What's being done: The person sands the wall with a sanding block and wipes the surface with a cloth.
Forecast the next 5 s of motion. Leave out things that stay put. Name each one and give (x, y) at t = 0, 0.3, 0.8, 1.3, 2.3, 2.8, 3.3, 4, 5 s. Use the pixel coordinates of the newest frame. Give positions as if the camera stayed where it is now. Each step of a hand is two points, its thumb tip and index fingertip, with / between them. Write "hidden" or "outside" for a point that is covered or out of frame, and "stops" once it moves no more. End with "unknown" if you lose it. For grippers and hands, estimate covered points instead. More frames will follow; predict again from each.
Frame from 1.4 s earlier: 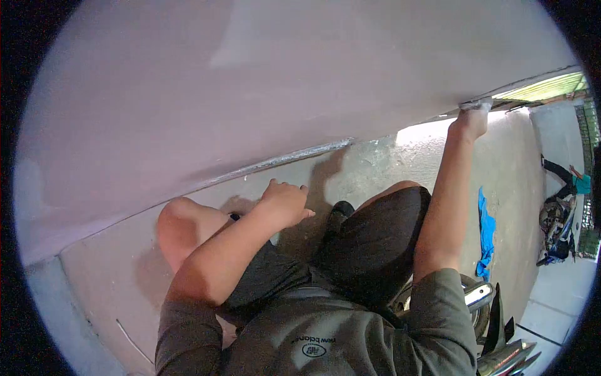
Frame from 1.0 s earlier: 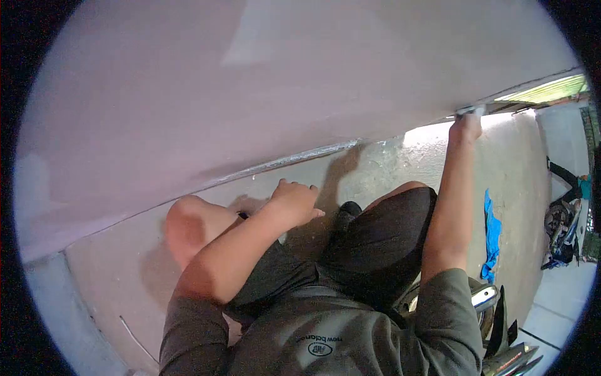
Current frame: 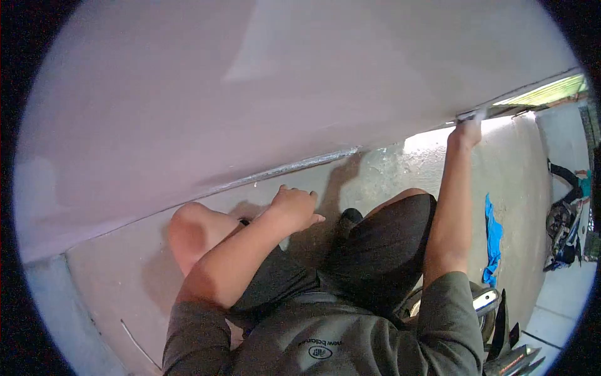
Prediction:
white-gray sanding block: (471, 116) (478, 113) (490, 110) (470, 118) (488, 115) (463, 119) (463, 118) (461, 118) (452, 117)
right hand: (482, 109)/(475, 105) (487, 109)/(483, 104) (499, 109)/(496, 97) (478, 114)/(471, 109) (496, 110)/(488, 101) (472, 114)/(460, 108) (475, 116)/(461, 106) (472, 115)/(459, 108) (460, 113)/(450, 105)

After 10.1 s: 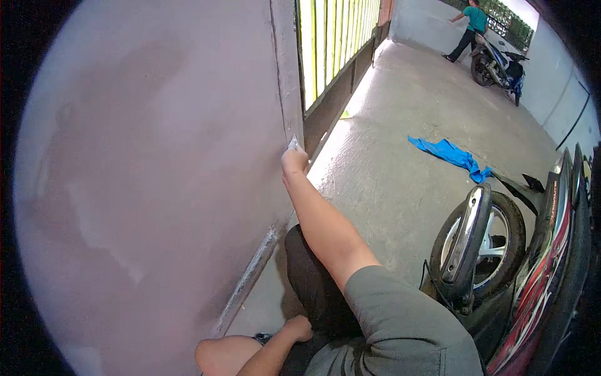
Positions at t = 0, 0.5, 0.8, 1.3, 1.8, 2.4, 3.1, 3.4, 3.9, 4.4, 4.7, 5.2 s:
left hand: (309, 334)/(303, 331) (308, 334)/(304, 332) (305, 331)/(302, 330) (304, 320)/(302, 320) (291, 310)/(290, 311) (287, 308)/(282, 306) (284, 309)/(283, 306) stops

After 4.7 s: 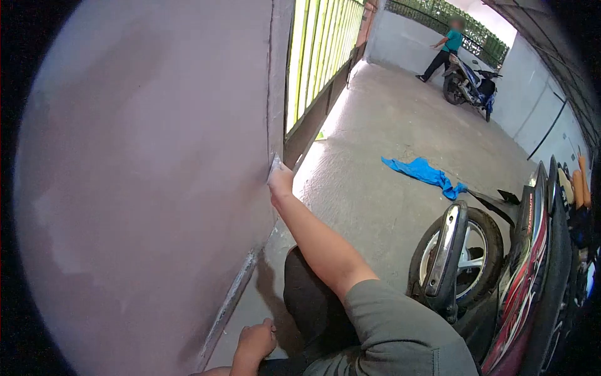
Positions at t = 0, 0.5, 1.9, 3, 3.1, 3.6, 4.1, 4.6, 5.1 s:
left hand: (271, 335)/(270, 329) (270, 335)/(269, 328) (268, 336)/(265, 329) (258, 334)/(257, 326) stops

